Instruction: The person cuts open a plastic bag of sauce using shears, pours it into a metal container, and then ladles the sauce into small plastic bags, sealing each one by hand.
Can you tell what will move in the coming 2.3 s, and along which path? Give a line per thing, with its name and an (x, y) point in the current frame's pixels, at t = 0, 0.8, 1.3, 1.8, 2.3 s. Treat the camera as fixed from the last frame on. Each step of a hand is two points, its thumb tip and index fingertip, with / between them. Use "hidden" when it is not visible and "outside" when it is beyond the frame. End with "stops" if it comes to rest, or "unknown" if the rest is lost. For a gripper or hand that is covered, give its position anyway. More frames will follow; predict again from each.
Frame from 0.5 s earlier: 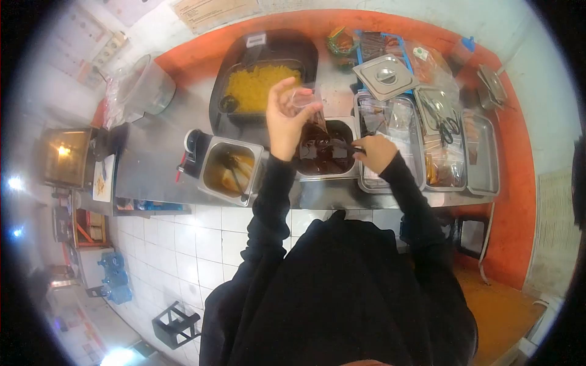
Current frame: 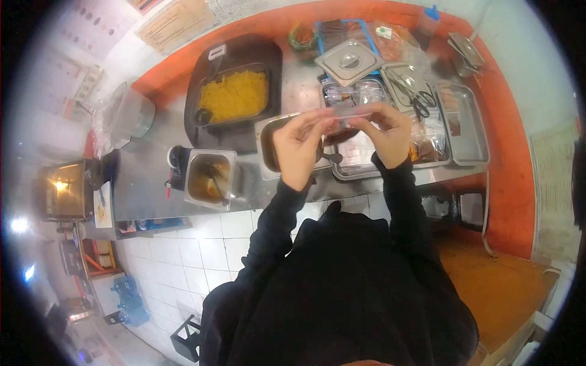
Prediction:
small clear zip bag of brown sauce: (342, 124) (432, 195) (446, 166) (456, 129) (455, 115)
left hand: (331, 124)/(322, 105) (416, 191)/(421, 184) (430, 173)/(432, 162) (361, 148)/(362, 145) (345, 146)/(346, 144)
right hand: (356, 120)/(356, 111) (428, 195)/(431, 188) (461, 169)/(461, 166) (457, 124)/(459, 123) (382, 142)/(379, 132)

